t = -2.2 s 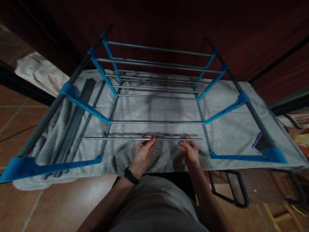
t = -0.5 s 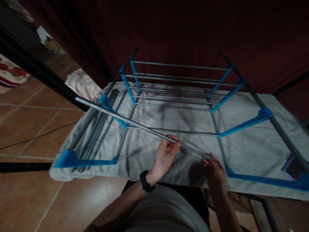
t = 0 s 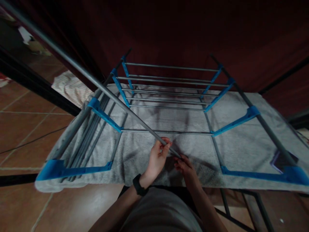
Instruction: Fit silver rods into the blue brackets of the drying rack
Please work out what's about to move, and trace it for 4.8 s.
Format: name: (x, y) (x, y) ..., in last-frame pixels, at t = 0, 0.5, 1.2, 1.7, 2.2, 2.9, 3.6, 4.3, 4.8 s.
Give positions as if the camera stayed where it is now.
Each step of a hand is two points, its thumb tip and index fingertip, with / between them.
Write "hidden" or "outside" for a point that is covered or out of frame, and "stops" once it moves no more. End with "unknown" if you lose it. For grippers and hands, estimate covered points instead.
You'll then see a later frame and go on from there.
silver metal rod: (138, 119) (143, 103) (180, 130) (171, 140) (170, 147) (168, 150) (166, 152) (169, 154) (171, 149)
left hand: (171, 144)/(169, 142) (169, 148)/(167, 146) (155, 155)/(156, 151) (145, 158)/(147, 155) (145, 162)/(146, 159) (141, 166)/(142, 162) (136, 168)/(138, 165) (139, 166)/(142, 162) (144, 158)/(145, 154)
right hand: (179, 159)/(179, 156) (166, 162)/(164, 157) (182, 149)/(180, 147) (189, 141)/(189, 140) (201, 133)/(198, 133) (204, 131)/(204, 131) (209, 133)/(208, 134) (218, 138)/(216, 139) (210, 142)/(210, 142)

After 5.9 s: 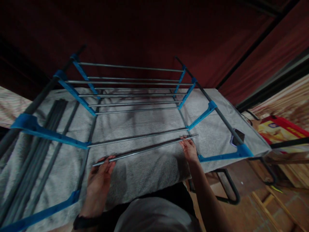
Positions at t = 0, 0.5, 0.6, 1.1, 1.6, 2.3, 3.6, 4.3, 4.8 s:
silver metal rod: (150, 148) (143, 149) (144, 149) (143, 150) (143, 150) (143, 150) (145, 150) (134, 154) (124, 151)
left hand: (109, 160)/(105, 160) (123, 154)/(119, 155) (124, 154)/(120, 154) (125, 156)/(120, 156) (113, 156)/(118, 158) (119, 156)/(118, 160) (115, 155)/(117, 158) (102, 156)/(108, 154) (93, 149)/(99, 145)
right hand: (184, 139)/(185, 138) (178, 142)/(180, 144) (178, 143)/(181, 145) (179, 144)/(181, 144) (180, 144)/(181, 144) stops

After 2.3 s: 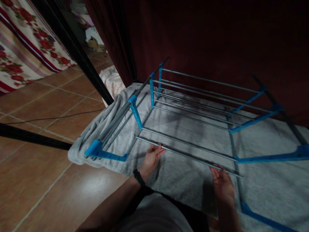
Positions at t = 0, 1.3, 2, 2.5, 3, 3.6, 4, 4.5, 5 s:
silver metal rod: (180, 152) (182, 154) (178, 152) (178, 145) (174, 138) (170, 131) (167, 127) (169, 134) (172, 139)
left hand: (162, 146)/(159, 149) (158, 143)/(159, 146) (158, 140)/(158, 140) (161, 132)/(162, 131) (172, 135)/(170, 131) (179, 138)/(178, 134) (180, 140)/(179, 137) (174, 131)/(173, 130) (164, 127)/(163, 126)

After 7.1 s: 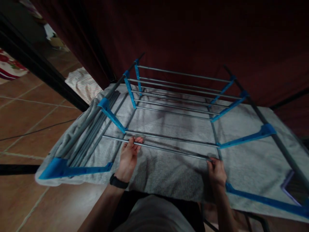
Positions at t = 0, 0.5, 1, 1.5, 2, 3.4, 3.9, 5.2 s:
silver metal rod: (155, 148) (155, 148) (160, 148) (160, 149) (160, 150) (162, 152) stops
left hand: (133, 139)/(134, 139) (138, 141)/(140, 142) (141, 143)/(142, 143) (149, 148)/(147, 148) (157, 151)/(155, 149) (161, 152)/(158, 151) (160, 151)/(156, 154) (151, 150)/(150, 150)
right hand: (209, 162)/(210, 160) (208, 160)/(209, 157) (214, 158)/(212, 157) (216, 154)/(213, 161) (215, 155)/(212, 161) (216, 157)/(211, 159) (217, 157)/(212, 160) (217, 159)/(216, 156)

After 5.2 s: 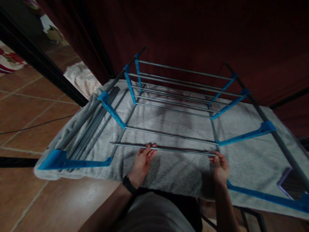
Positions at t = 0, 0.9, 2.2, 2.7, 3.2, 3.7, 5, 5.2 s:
silver metal rod: (160, 149) (158, 148) (160, 148) (160, 147) (161, 145) (160, 142) (150, 130) (147, 128)
left hand: (151, 146)/(149, 146) (133, 142)/(133, 143) (117, 139)/(119, 139) (113, 137)/(118, 139) (118, 134)/(121, 136) (135, 132)/(135, 130) (160, 133)/(156, 129) (160, 134)/(156, 129)

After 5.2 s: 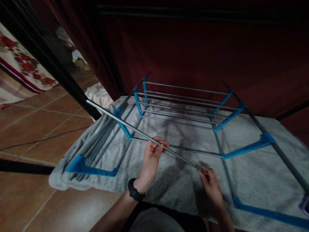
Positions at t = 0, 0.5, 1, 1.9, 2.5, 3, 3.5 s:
silver metal rod: (152, 139) (149, 136) (148, 131) (180, 123) (176, 154) (175, 166) (174, 168)
left hand: (163, 144)/(160, 140) (168, 149)/(165, 145) (169, 153)/(168, 148) (169, 161)/(170, 156) (152, 172)/(152, 168) (151, 175)/(153, 171) (149, 173)/(150, 170)
right hand: (202, 174)/(201, 169) (195, 178)/(192, 174) (184, 179)/(181, 176) (173, 178)/(170, 175) (195, 163)/(190, 162) (210, 162)/(208, 160) (221, 163)/(220, 162)

